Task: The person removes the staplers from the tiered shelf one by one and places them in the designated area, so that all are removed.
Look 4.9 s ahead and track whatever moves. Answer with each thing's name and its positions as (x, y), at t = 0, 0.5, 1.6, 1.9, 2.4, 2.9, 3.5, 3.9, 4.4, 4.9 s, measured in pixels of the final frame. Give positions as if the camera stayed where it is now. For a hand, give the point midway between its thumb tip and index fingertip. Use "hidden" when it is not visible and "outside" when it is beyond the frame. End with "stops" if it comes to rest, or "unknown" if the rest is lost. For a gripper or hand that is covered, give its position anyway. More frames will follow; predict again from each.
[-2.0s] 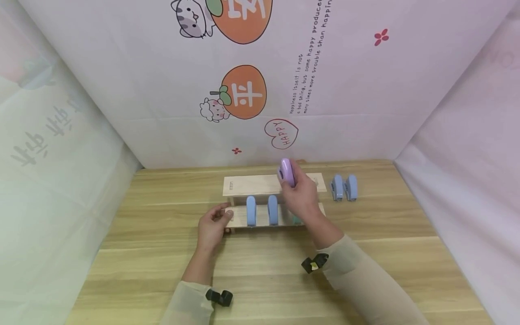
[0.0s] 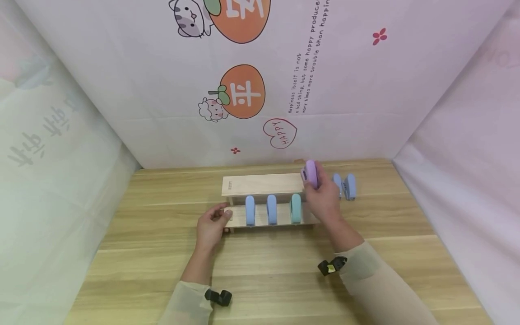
purple stapler: (310, 174) (315, 173) (331, 174) (333, 174) (338, 177) (347, 180) (356, 182) (361, 182) (369, 184) (370, 184)
right hand: (317, 171) (322, 171) (338, 172) (340, 172) (345, 175) (353, 178) (362, 180) (368, 181) (375, 182) (377, 183)

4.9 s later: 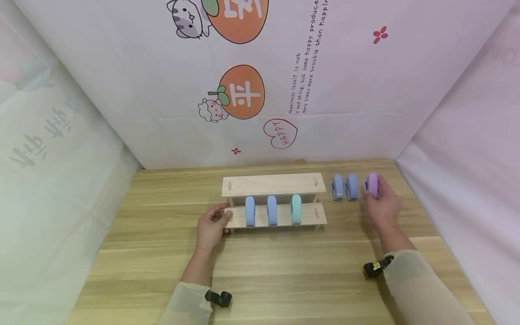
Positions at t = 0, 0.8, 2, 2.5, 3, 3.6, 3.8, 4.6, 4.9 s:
right hand: (379, 183) (377, 184) (377, 183) (379, 183) (383, 185) (381, 185) (379, 186) (364, 188) (357, 189)

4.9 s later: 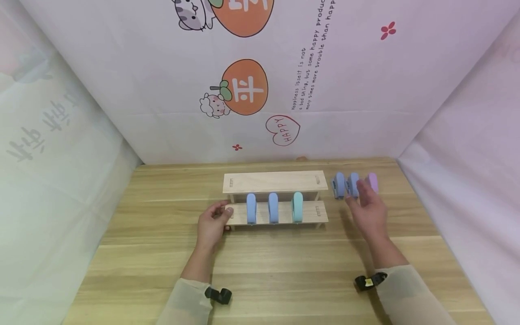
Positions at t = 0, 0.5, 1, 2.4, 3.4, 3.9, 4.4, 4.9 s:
right hand: (360, 188) (350, 190) (341, 191) (323, 201) (303, 206) stops

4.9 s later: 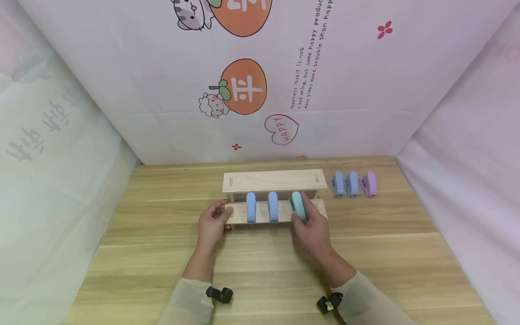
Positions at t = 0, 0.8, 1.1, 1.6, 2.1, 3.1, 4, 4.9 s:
mint green stapler: (297, 206) (306, 208) (311, 208) (318, 208) (326, 207) (337, 206) (342, 204) (342, 204)
right hand: (303, 203) (312, 206) (317, 205) (325, 206) (333, 206) (343, 204) (348, 201) (349, 202)

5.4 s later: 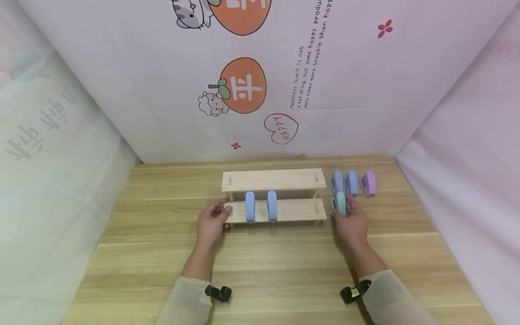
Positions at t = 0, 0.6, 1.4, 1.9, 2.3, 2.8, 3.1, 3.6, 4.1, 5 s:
right hand: (346, 202) (345, 203) (348, 202) (352, 201) (351, 201) (344, 200) (337, 200) (323, 200) (314, 201) (289, 205)

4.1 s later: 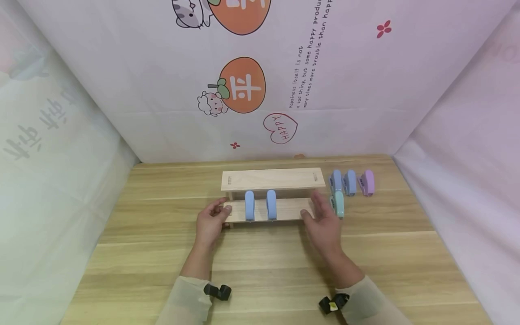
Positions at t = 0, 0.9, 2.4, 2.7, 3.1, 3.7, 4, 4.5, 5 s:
light blue stapler: (271, 204) (271, 204) (271, 205) (271, 205) (272, 205) (276, 204) (280, 204) (287, 204) (294, 204)
right hand: (313, 201) (288, 204) (275, 203) (276, 202) (276, 202) (282, 202) (284, 202) (292, 202) (300, 201)

